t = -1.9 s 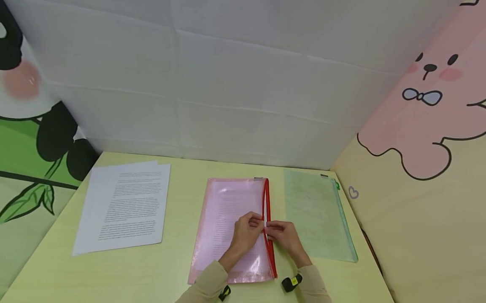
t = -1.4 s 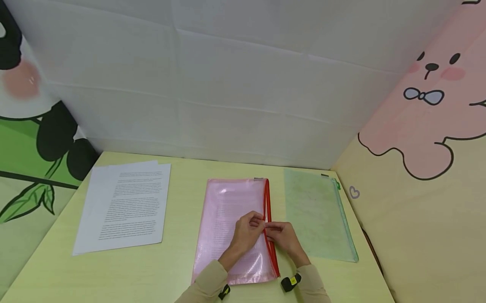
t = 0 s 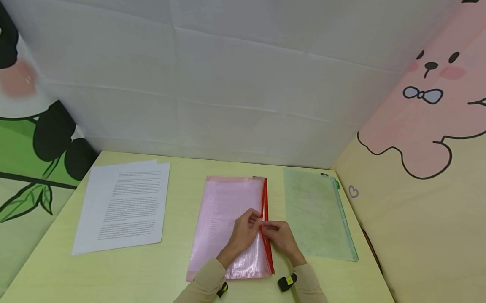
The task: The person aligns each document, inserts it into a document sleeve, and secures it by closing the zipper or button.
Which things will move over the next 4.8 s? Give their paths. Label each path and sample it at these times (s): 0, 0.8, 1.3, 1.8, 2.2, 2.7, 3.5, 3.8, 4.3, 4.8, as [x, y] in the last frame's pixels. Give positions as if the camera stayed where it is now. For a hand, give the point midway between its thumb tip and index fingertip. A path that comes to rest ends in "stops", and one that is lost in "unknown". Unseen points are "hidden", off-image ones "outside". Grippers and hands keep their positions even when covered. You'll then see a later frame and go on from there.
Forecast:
left hand: [255, 218] [256, 223] [258, 226] [250, 222] [239, 217] [221, 213] [198, 208] [188, 206] [174, 204] [160, 205]
right hand: [255, 225] [266, 222] [264, 221] [257, 217] [253, 212] [241, 210] [225, 208] [218, 208] [209, 207] [200, 208]

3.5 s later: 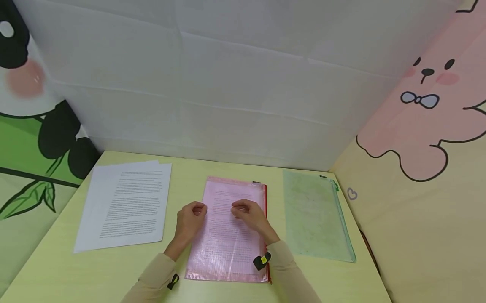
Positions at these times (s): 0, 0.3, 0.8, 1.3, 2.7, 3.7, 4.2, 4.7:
left hand: [199, 207] [189, 205] [175, 203] [162, 204] [109, 209] [84, 218] stops
right hand: [226, 208] [220, 208] [211, 207] [201, 207] [171, 211] [158, 212] [160, 212] [163, 211]

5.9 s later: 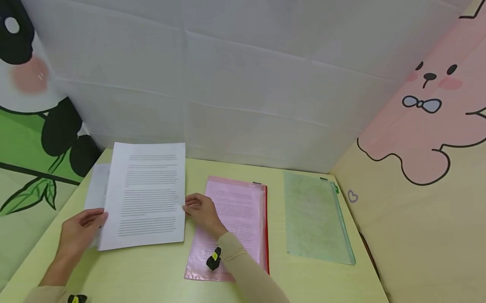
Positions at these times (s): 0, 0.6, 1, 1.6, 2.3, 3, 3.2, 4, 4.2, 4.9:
white printed sheet: [146, 195] [161, 190] [176, 188] [191, 193] [209, 188] [225, 194] [228, 197] [233, 201] [237, 203] [256, 201]
left hand: [100, 213] [119, 209] [133, 206] [151, 201] [168, 203] [183, 209] [187, 212] [193, 212] [196, 211] [211, 207]
right hand: [177, 204] [194, 203] [206, 203] [223, 203] [238, 202] [253, 206] [256, 208] [260, 210] [264, 207] [279, 208]

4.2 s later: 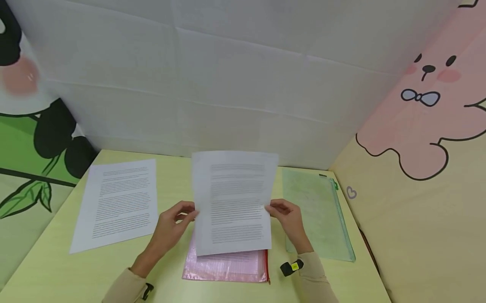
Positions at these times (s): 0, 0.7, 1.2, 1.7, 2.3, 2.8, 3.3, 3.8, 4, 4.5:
pink document sleeve with red zipper: [227, 264] [227, 264] [227, 264] [227, 264] [227, 264] [227, 264] [227, 264] [227, 264] [227, 264] [231, 225]
white printed sheet: [233, 202] [253, 200] [267, 199] [285, 204] [302, 213] [310, 220] [314, 228] [313, 231] stops
left hand: [191, 211] [206, 207] [212, 208] [219, 212] [232, 219] [243, 229] [253, 232] stops
right hand: [261, 206] [276, 206] [290, 208] [307, 213] [323, 223] [331, 230] [336, 236] [336, 240] [334, 239] [331, 238]

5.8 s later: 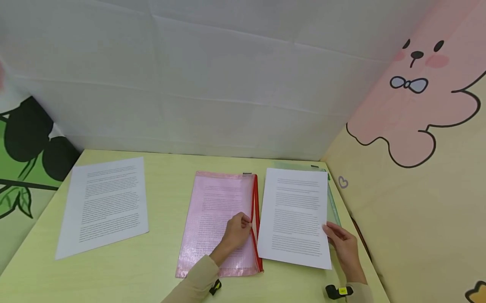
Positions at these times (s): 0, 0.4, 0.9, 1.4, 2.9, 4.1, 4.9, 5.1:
pink document sleeve with red zipper: [222, 221] [222, 222] [221, 222] [221, 222] [226, 228] [228, 228] stops
white printed sheet: [295, 217] [289, 220] [284, 220] [285, 219] [288, 222] [285, 222] [274, 219] [269, 219]
left hand: [244, 222] [243, 222] [244, 222] [244, 221] [249, 227] [251, 230] [252, 226] [253, 225]
right hand: [316, 225] [312, 226] [307, 225] [307, 224] [312, 221] [310, 219] [298, 221] [294, 221]

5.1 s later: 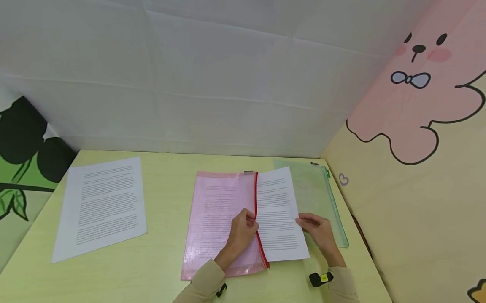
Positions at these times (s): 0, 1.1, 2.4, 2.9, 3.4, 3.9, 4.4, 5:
white printed sheet: [266, 215] [249, 217] [236, 220] [232, 220] stops
right hand: [290, 218] [272, 220] [259, 220] [255, 221] [254, 221] [253, 222] [259, 230] [265, 248]

